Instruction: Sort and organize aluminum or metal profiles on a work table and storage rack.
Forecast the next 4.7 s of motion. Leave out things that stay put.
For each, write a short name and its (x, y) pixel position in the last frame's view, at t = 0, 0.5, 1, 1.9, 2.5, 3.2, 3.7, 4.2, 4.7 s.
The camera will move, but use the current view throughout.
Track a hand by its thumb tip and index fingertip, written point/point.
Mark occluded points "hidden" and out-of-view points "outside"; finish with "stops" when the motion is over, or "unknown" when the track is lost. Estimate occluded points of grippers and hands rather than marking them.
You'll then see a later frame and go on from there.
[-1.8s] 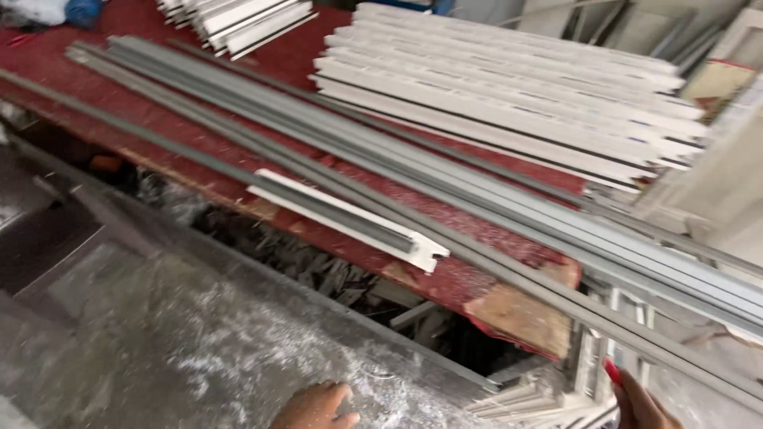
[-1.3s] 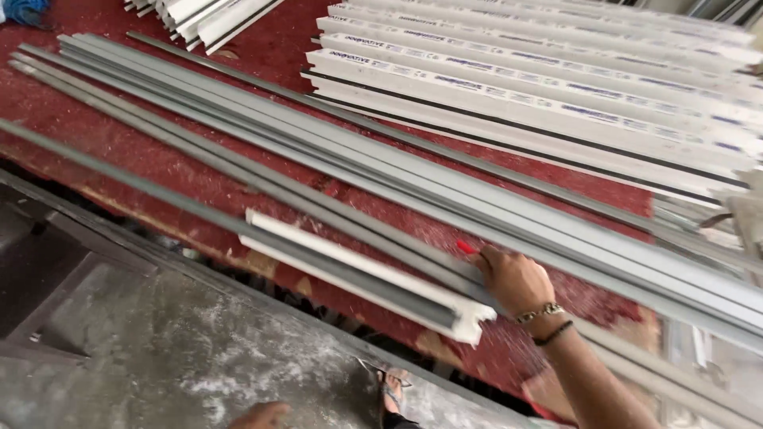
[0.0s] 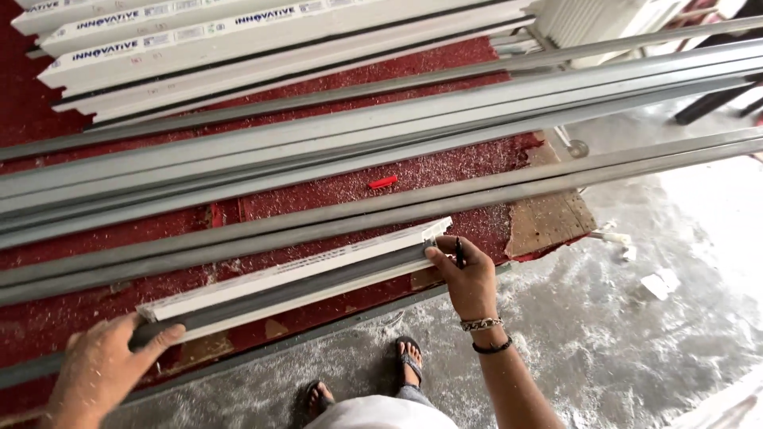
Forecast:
black marker pen: (459, 253) (467, 241) (472, 240) (473, 240) (490, 262) (334, 310) (160, 367) (157, 364) (173, 355)
long grey steel bar: (203, 319) (211, 315) (201, 318) (213, 312) (211, 307) (63, 357) outside (14, 377) (6, 380)
short white uPVC profile: (298, 280) (313, 276) (308, 277) (310, 277) (303, 278) stops
left hand: (175, 333)/(143, 337) (180, 328)/(154, 334) (173, 328)/(155, 326) (158, 329)/(150, 331) (156, 332)/(134, 324) (170, 324)/(161, 325) stops
right hand: (430, 251)/(434, 240) (441, 242)/(439, 243) (445, 240)/(442, 241) (449, 236)/(445, 241) (476, 248)/(465, 242) (303, 297)/(288, 283) (133, 361)/(129, 358) (134, 356)/(127, 352) (151, 348)/(147, 344)

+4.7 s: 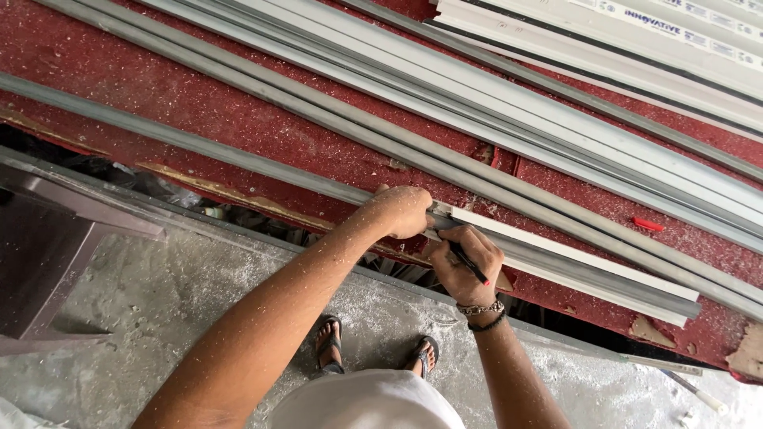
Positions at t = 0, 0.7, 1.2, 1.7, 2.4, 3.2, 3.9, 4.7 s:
black marker pen: (465, 259) (667, 396) outside (762, 330) outside outside outside (476, 272)
long grey steel bar: (346, 192) (373, 204) (437, 230) (541, 262) (593, 282) (589, 280) (549, 262) (367, 203)
left hand: (431, 225)/(421, 218) (349, 197)/(327, 188) (360, 207)/(333, 188) (394, 223)/(363, 196) (403, 224)/(374, 214) (394, 222)/(371, 211) (429, 231)/(409, 209) (448, 233)/(419, 222)
right hand: (449, 241)/(448, 235) (644, 360)/(645, 345) outside (724, 319)/(730, 313) outside (758, 331)/outside outside (455, 255)/(453, 252)

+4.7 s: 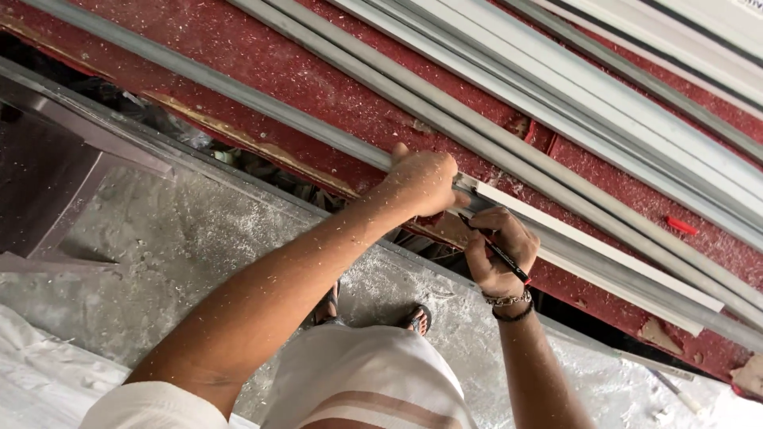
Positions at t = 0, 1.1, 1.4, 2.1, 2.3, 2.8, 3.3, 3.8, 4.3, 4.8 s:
black marker pen: (497, 250) (500, 242) (576, 281) (721, 420) (686, 416) (643, 320) (640, 319) outside stops
long grey steel bar: (387, 163) (389, 161) (416, 175) (529, 233) (543, 240) (544, 243) (549, 244) (573, 256) (558, 255) (553, 253)
left hand: (470, 206)/(441, 191) (457, 191)/(442, 193) (433, 180)/(405, 170) (530, 264)/(544, 202) (537, 268)/(542, 205) (562, 257)/(545, 209) (560, 255)/(546, 209) (541, 251)/(540, 205) (520, 243)/(520, 202) (514, 242)/(516, 201)
right hand: (477, 230)/(475, 226) (478, 221)/(476, 219) (559, 257)/(560, 245) (744, 395)/(731, 356) (688, 372)/(690, 356) (635, 301)/(638, 294) (631, 295)/(636, 290) outside stops

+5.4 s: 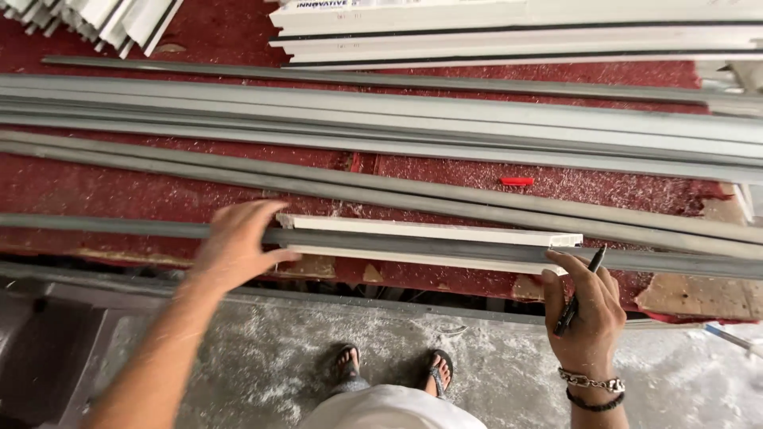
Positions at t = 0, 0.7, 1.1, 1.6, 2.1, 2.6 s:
black marker pen: (578, 292) (444, 227) (426, 214) (416, 120) (316, 114) outside
long grey steel bar: (358, 243) (277, 235) (241, 245) (194, 213) (22, 145) (22, 145)
short white uPVC profile: (429, 244) (404, 237) (407, 226) (376, 133) (263, 116) (99, 7)
left hand: (296, 258)/(280, 204) (242, 251)/(229, 226) (234, 256)/(223, 237) (290, 260)/(276, 243) (154, 144)/(143, 113) (78, 120)/(79, 93)
right hand: (546, 267)/(556, 252) (428, 233)/(424, 223) (414, 221)/(411, 203) (391, 131)/(400, 108) (312, 124)/(300, 97) outside

